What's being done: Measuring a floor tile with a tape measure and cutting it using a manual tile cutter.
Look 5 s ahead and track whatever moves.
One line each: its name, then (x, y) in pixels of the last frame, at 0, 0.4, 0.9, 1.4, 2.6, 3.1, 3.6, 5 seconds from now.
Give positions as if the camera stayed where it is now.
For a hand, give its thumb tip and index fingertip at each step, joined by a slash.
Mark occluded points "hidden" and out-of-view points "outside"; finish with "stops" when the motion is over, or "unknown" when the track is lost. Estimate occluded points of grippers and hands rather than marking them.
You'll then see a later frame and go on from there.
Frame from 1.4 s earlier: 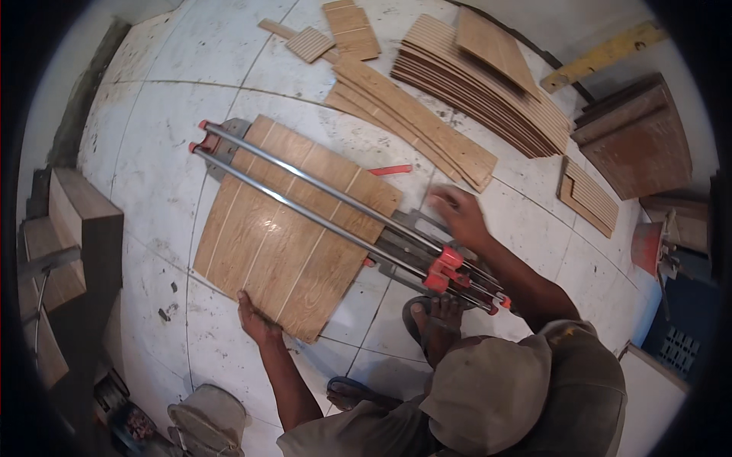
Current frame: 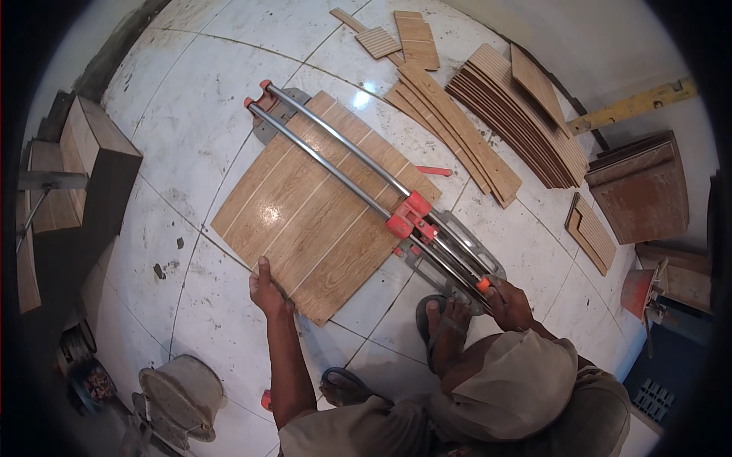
tile cutter's red sliding carriage with handle: (412, 218) (413, 217) (310, 133) (266, 104) (326, 151) (444, 248) stops
right hand: (489, 293)/(486, 280) (491, 293)/(486, 279) (402, 201)/(404, 192) (333, 149)/(352, 157) (417, 229)/(436, 224) (506, 327)/(516, 314) (503, 325)/(520, 308) (476, 294)/(474, 273)

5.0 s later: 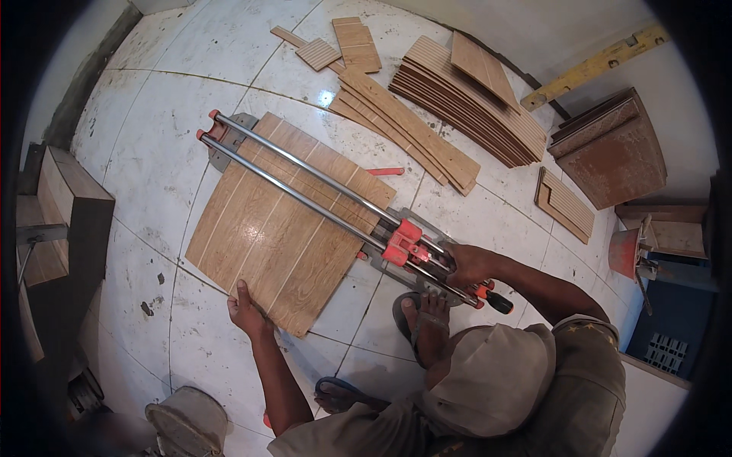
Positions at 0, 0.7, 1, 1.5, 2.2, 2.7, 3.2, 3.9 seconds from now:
large wood-pattern floor tile: (286, 226) (274, 234) (275, 240) (276, 243) (273, 247) (272, 246) (270, 248) (229, 332)
wood-pattern tile offcut strip: hidden (315, 161) (316, 160) (400, 91) (421, 103) (434, 111) stops
left hand: (241, 282)/(243, 288) (241, 283)/(243, 286) (240, 283)/(242, 286) (240, 284)/(242, 288) (237, 287)/(243, 292) (236, 285)/(244, 288) (233, 284)/(245, 286) (283, 399)/(260, 408)
right hand: (450, 285)/(446, 265) (349, 176)/(362, 165) (336, 165)/(352, 163) (432, 105)/(443, 106) (457, 118)/(461, 114) (360, 302)/(357, 299) (326, 272)/(315, 275) (276, 323)/(263, 296)

